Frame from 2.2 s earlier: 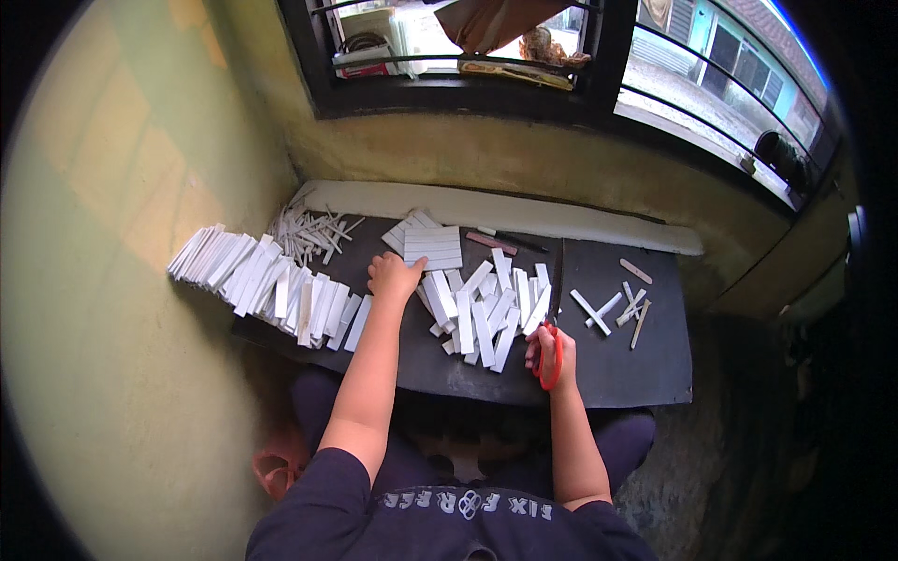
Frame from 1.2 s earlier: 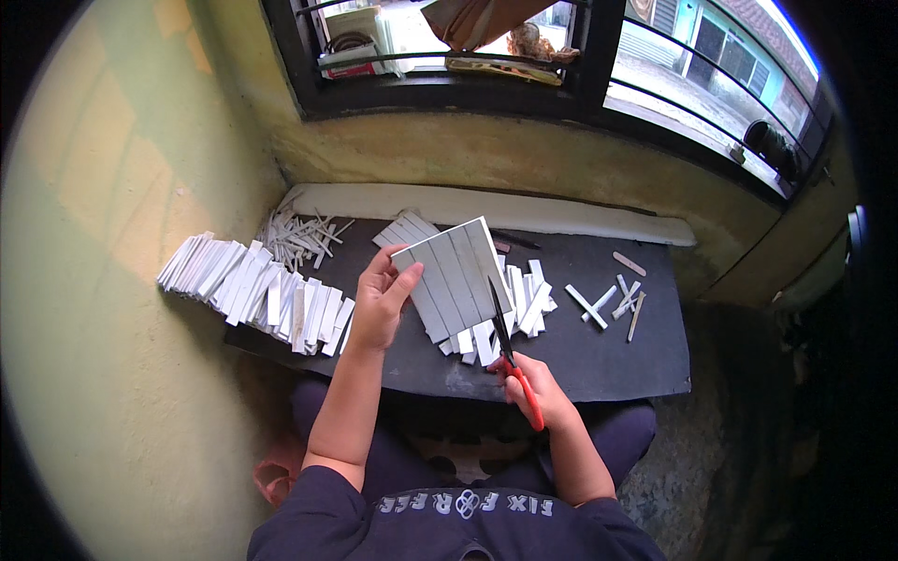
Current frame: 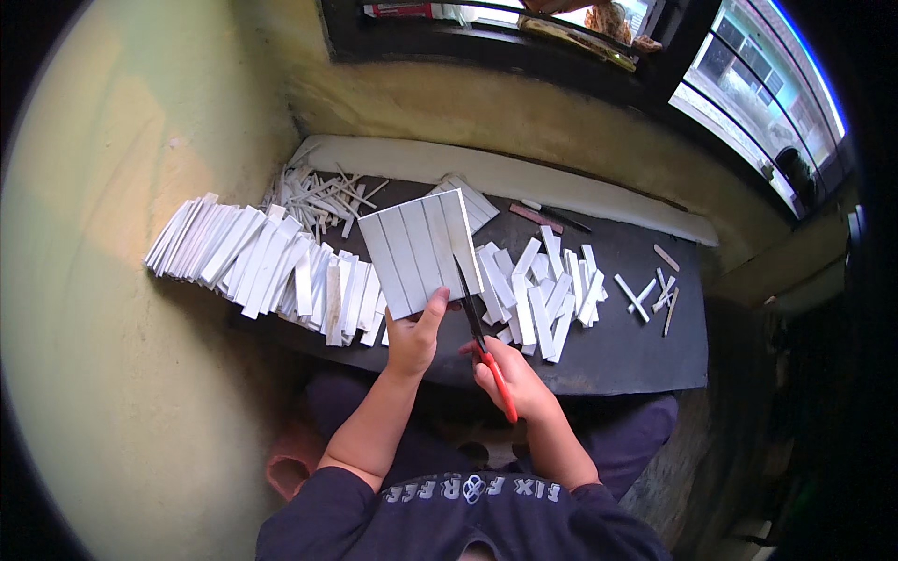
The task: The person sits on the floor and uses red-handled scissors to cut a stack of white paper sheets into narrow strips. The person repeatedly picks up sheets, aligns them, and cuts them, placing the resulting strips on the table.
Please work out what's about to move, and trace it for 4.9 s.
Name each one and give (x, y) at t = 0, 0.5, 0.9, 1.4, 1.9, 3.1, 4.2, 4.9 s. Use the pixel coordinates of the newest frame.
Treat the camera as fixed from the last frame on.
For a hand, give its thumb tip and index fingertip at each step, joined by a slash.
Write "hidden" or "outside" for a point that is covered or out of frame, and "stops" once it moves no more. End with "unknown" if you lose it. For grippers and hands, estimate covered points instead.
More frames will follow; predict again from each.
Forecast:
white lined square sheet: (422, 252) (421, 252) (420, 251) (421, 252) (386, 252) (401, 251) (399, 251) (394, 248)
left hand: (441, 293)/(429, 266) (440, 290)/(438, 272) (442, 290)/(439, 273) (443, 290)/(441, 272) (404, 287)/(398, 264) (419, 286)/(423, 268) (416, 284)/(420, 266) (410, 280)/(412, 259)
right hand: (471, 371)/(469, 353) (463, 369)/(464, 349) (461, 365)/(464, 351) (460, 366)/(465, 353) (463, 376)/(464, 354) (462, 364)/(466, 353) (461, 358)/(473, 362) (451, 353)/(479, 360)

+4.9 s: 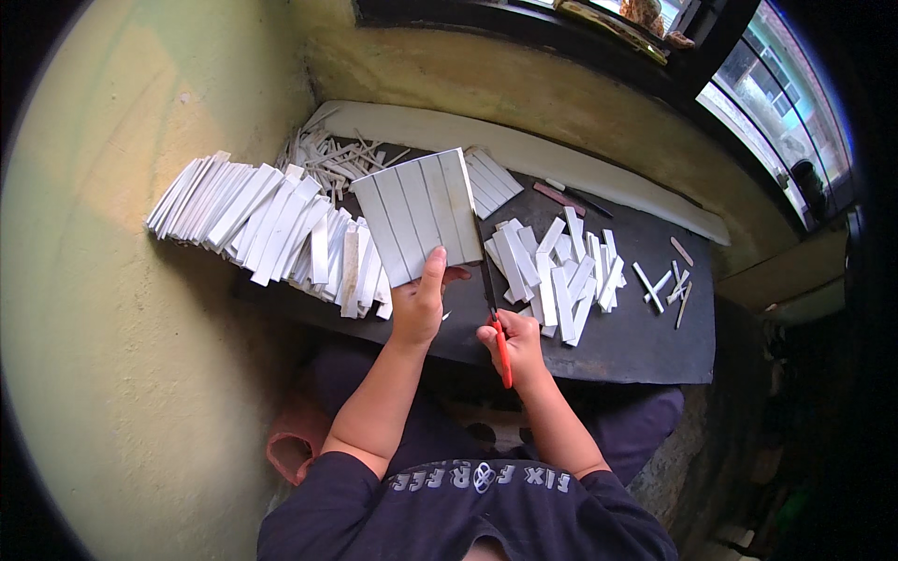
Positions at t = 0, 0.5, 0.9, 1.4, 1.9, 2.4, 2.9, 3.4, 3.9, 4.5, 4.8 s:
red-handled scissors: (494, 316) (486, 312) (492, 322) (500, 312) (494, 307) (486, 305) (487, 304) (526, 315) (634, 336) (657, 341) (653, 345)
white lined square sheet: (420, 216) (400, 225) (424, 242) (438, 249) (435, 245) (428, 243) (429, 242) (473, 267) (592, 279) (640, 294) (637, 299)
left hand: (436, 250)/(437, 229) (416, 246)/(407, 224) (442, 261)/(436, 239) (455, 270)/(441, 239) (449, 263)/(448, 244) (444, 259)/(444, 244) (445, 259)/(445, 244) (492, 286)/(487, 262) (603, 303)/(600, 279) (646, 315)/(640, 292) (641, 316)/(638, 305)
right hand: (471, 330)/(497, 339) (466, 332)/(495, 341) (476, 342)/(481, 339) (481, 325)/(482, 330) (478, 314)/(480, 330) (467, 314)/(479, 332) (468, 312)/(481, 331) (506, 320)/(505, 334) (634, 338)/(604, 349) (655, 338)/(638, 359) (652, 341)/(635, 363)

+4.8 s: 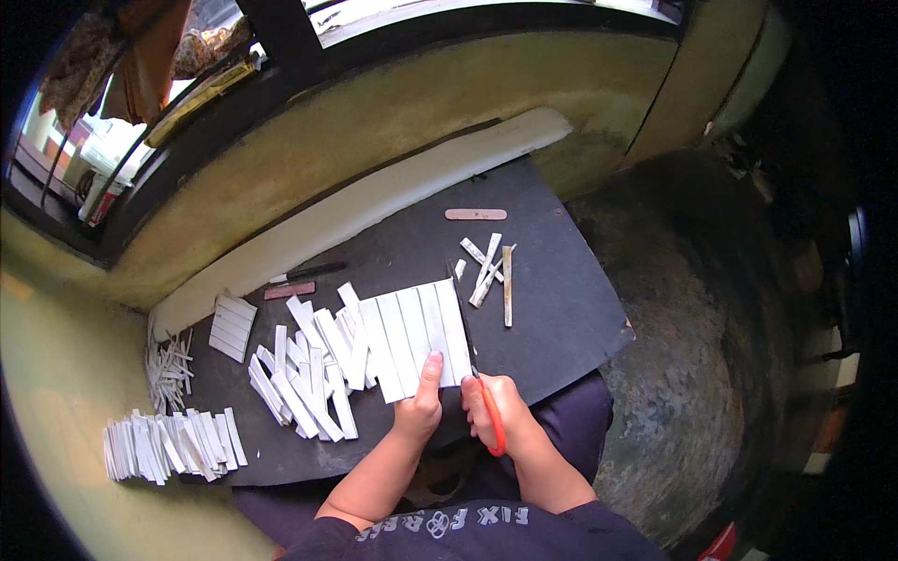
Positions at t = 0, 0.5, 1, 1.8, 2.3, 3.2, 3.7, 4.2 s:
red-handled scissors: (476, 373) (473, 367) (448, 382) (281, 459) (272, 450) (270, 441) stops
white lined square sheet: (415, 338) (409, 338) (355, 369) (172, 402) (190, 410) (189, 405) stops
left hand: (430, 357)/(428, 338) (423, 356)/(420, 334) (375, 405)/(378, 360) (196, 424)/(192, 408) (210, 426)/(211, 416) (209, 421)/(208, 409) stops
right hand: (459, 379)/(466, 404) (464, 371)/(467, 404) (440, 392)/(435, 407) (274, 483)/(268, 448) (263, 472)/(269, 446) (262, 459)/(282, 451) (262, 454)/(287, 448) (262, 452)/(289, 448)

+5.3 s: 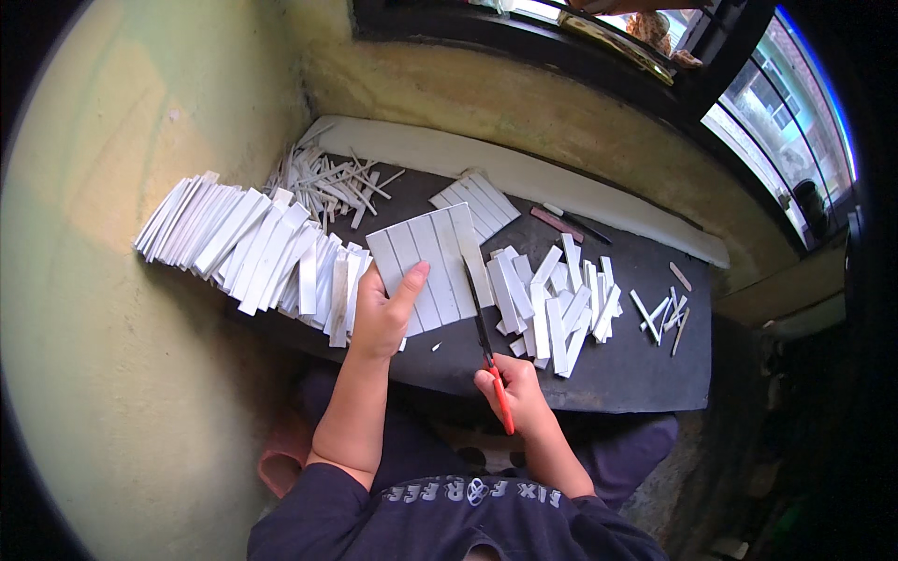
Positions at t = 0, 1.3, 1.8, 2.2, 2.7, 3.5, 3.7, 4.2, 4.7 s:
red-handled scissors: (490, 358) (501, 343) (497, 339) (506, 342) (511, 340) (505, 333) (505, 333) (506, 332) (537, 348)
white lined square sheet: (427, 269) (447, 283) (442, 280) (454, 288) (465, 296) (460, 291) (458, 291) (462, 291) (441, 281)
white paper strip: (471, 255) (494, 267) (489, 263) (503, 275) (513, 284) (506, 277) (503, 275) (504, 286) (504, 297)
left hand: (420, 267)/(420, 245) (449, 278)/(451, 261) (445, 274)/(447, 255) (455, 287)/(458, 266) (467, 292)/(471, 275) (464, 285)/(465, 269) (462, 284)/(464, 268) (464, 290)/(464, 267) (437, 282)/(438, 251)
right hand: (476, 373)/(489, 383) (484, 351)/(493, 369) (481, 347)/(491, 367) (489, 352)/(494, 367) (490, 345)/(498, 365) (488, 336)/(496, 368) (487, 335)/(497, 368) (491, 332)/(496, 368) (534, 351)/(518, 392)

